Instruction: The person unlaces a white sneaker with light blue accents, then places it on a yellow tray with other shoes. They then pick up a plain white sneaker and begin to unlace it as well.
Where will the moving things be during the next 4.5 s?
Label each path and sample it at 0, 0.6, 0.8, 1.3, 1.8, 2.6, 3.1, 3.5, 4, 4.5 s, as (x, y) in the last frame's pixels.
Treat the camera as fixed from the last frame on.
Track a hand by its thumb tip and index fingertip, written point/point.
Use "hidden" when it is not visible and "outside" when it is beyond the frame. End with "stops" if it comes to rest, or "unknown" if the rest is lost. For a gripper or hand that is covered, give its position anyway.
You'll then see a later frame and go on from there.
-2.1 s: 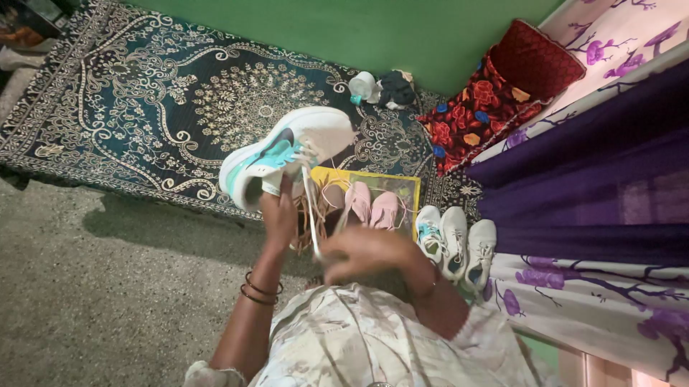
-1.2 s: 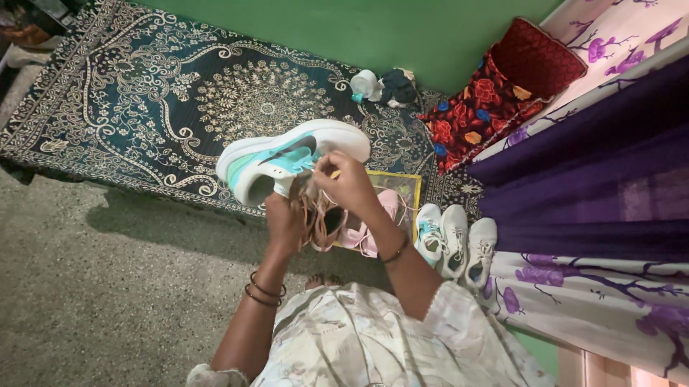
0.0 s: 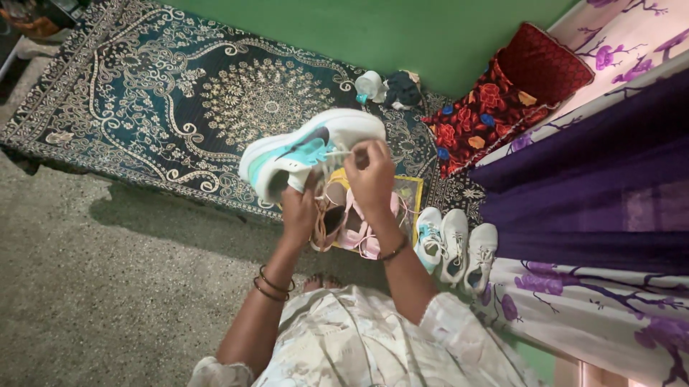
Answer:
white sneaker with light blue accents: (308, 152) (302, 157) (305, 149) (298, 154) (294, 155) (287, 159) (290, 160) (293, 158) stops
white shoelace: (331, 162) (323, 175) (334, 149) (324, 175) (347, 153) (344, 152) (319, 177) stops
left hand: (314, 172)/(320, 169) (312, 178)/(315, 172) (305, 174)/(317, 176) (314, 176)/(313, 172) (299, 174)/(303, 172) (292, 177)/(295, 174) (302, 180)/(303, 179) (304, 181)/(303, 180) (302, 177)/(302, 178) (298, 178)/(299, 174)
right hand: (347, 153)/(354, 149) (332, 166)/(327, 156) (365, 135)/(364, 131) (332, 164)/(327, 154) (395, 146)/(399, 134) (395, 127)/(400, 117) (324, 157)/(324, 154) (330, 148)/(332, 144) (319, 158)/(319, 150) (335, 159)/(319, 151)

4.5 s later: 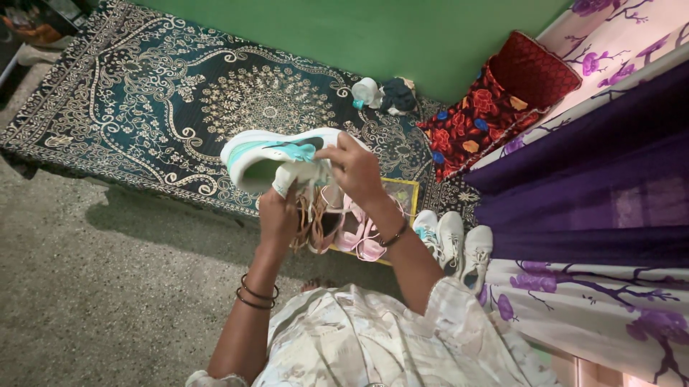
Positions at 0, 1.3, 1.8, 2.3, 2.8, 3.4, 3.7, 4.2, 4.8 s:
white sneaker with light blue accents: (293, 158) (295, 150) (295, 160) (301, 172) (311, 179) (309, 172) (307, 173) (298, 172) (278, 162)
white shoelace: (314, 178) (308, 180) (306, 189) (308, 205) (304, 209) (311, 209) (320, 202) (322, 207) (360, 194)
left hand: (294, 181)/(295, 177) (284, 172)/(296, 170) (288, 178)/(298, 181) (292, 177)/(297, 175) (294, 181)/(299, 174) (295, 171)/(298, 169) (289, 171)/(295, 178) (278, 171)/(284, 173) (257, 167)/(266, 166)
right hand: (330, 162)/(315, 154) (312, 179)/(307, 162) (319, 175)/(307, 167) (330, 194)/(326, 187) (310, 214)/(315, 202) (336, 223)/(322, 222) (333, 234)/(315, 223) (348, 236)/(332, 240) (458, 267)/(436, 281)

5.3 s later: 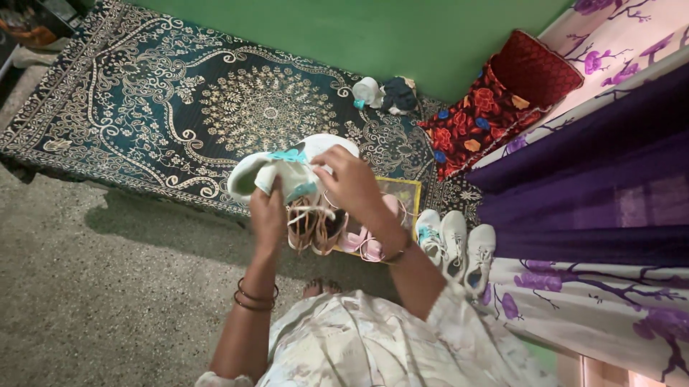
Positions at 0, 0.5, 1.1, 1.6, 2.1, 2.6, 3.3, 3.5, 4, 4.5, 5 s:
white sneaker with light blue accents: (291, 168) (291, 166) (298, 169) (294, 168) (305, 179) (306, 185) (297, 166) (297, 161) (291, 161) (284, 153) (279, 154)
white shoelace: (311, 199) (313, 198) (314, 192) (312, 191) (335, 212) (350, 209) (317, 210) (315, 192) (316, 186) (308, 186) (298, 178)
left hand: (277, 177)/(283, 172) (281, 177)/(290, 176) (292, 180)/(294, 178) (286, 172)/(290, 176) (294, 183)/(299, 185) (297, 186)/(298, 184) (288, 173)/(292, 174) (292, 166)/(300, 175) (294, 168)/(297, 177) (271, 160)/(281, 163) (272, 163)/(283, 169)
right hand: (315, 172)/(315, 166) (312, 165)/(318, 162) (318, 190)/(326, 178) (332, 202)/(324, 201) (371, 260)/(354, 272) (406, 253)/(373, 264) (360, 222)/(360, 200) (326, 191)/(325, 176) (321, 176)/(320, 177) (321, 173)/(324, 166) (297, 200)/(290, 188)

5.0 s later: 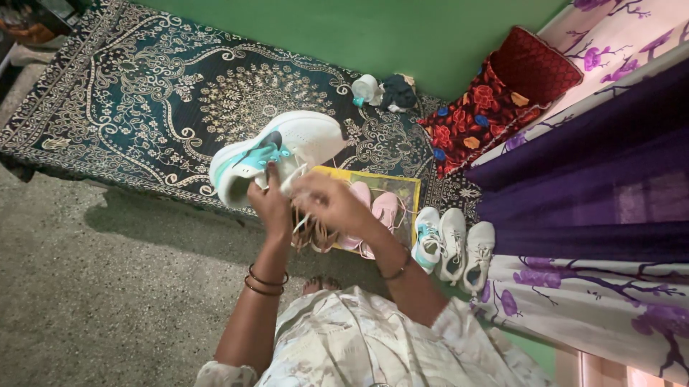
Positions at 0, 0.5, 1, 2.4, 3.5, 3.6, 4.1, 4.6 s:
white sneaker with light blue accents: (276, 155) (290, 157) (288, 162) (285, 161) (234, 167) (245, 167) (247, 164) (239, 166)
white shoelace: (295, 178) (293, 201) (305, 181) (304, 193) (297, 237) (285, 198) (291, 186) (287, 175)
left hand: (269, 163)/(280, 169) (277, 168)/(289, 169) (286, 171)/(295, 171) (279, 165)/(287, 170) (235, 175)/(239, 175) (243, 173)/(250, 175) (265, 173)/(269, 171) (235, 171)/(245, 170)
right hand: (295, 200)/(288, 188) (314, 176)/(321, 170) (305, 177)/(312, 162) (311, 188)/(313, 185) (343, 227)/(339, 217) (321, 200)/(318, 190) (293, 167)/(299, 163) (316, 188)/(313, 194)

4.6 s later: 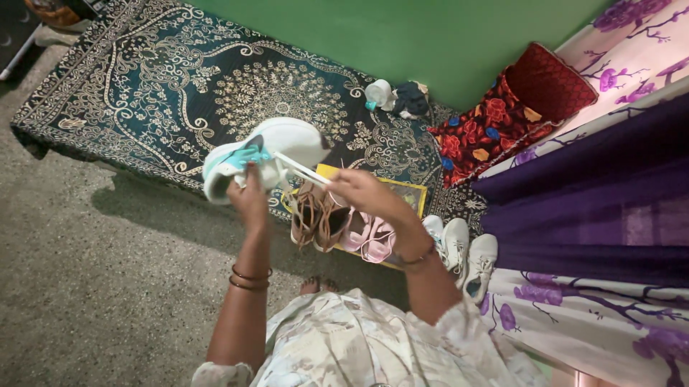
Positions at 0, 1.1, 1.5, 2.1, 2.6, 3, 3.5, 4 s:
white sneaker with light blue accents: (264, 157) (303, 186) (406, 218) (400, 216) (409, 233) stops
white shoelace: (301, 172) (558, 249) (485, 271) (499, 310) (508, 235) (567, 191) (515, 161) (428, 231)
left hand: (250, 163)/(259, 163) (280, 189)/(283, 192) (378, 230)/(386, 227) (383, 226)/(386, 226) (379, 256)/(385, 256) (339, 265)/(347, 266) (350, 269)/(357, 270) (325, 269)/(331, 270)
right hand: (330, 186)/(326, 192) (607, 258)/(599, 256) (541, 281)/(530, 279) (528, 338)/(519, 337) (560, 261)/(553, 261) (610, 216)/(602, 215) (522, 181)/(521, 186) (416, 280)/(417, 283)

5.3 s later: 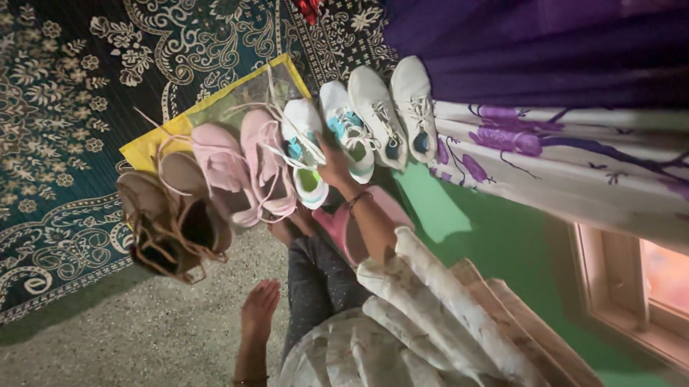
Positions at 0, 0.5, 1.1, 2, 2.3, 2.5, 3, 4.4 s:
white sneaker with light blue accents: (347, 131) (347, 131) (346, 140) (342, 159) (343, 155) (342, 115) (312, 137) (249, 171)
left hand: (256, 286)/(268, 274) (244, 282)/(253, 273) (154, 279)/(141, 266) (171, 260)/(153, 251) (176, 256)/(145, 255) (183, 250)/(147, 252) (263, 217)/(263, 203) (239, 199)/(241, 196)
right hand: (321, 161)/(315, 126) (337, 173)/(352, 151) (352, 179)/(355, 167) (356, 188)/(354, 173) (368, 176)/(366, 166) (363, 139)/(364, 127) (338, 188)/(335, 173) (311, 235)/(297, 221)

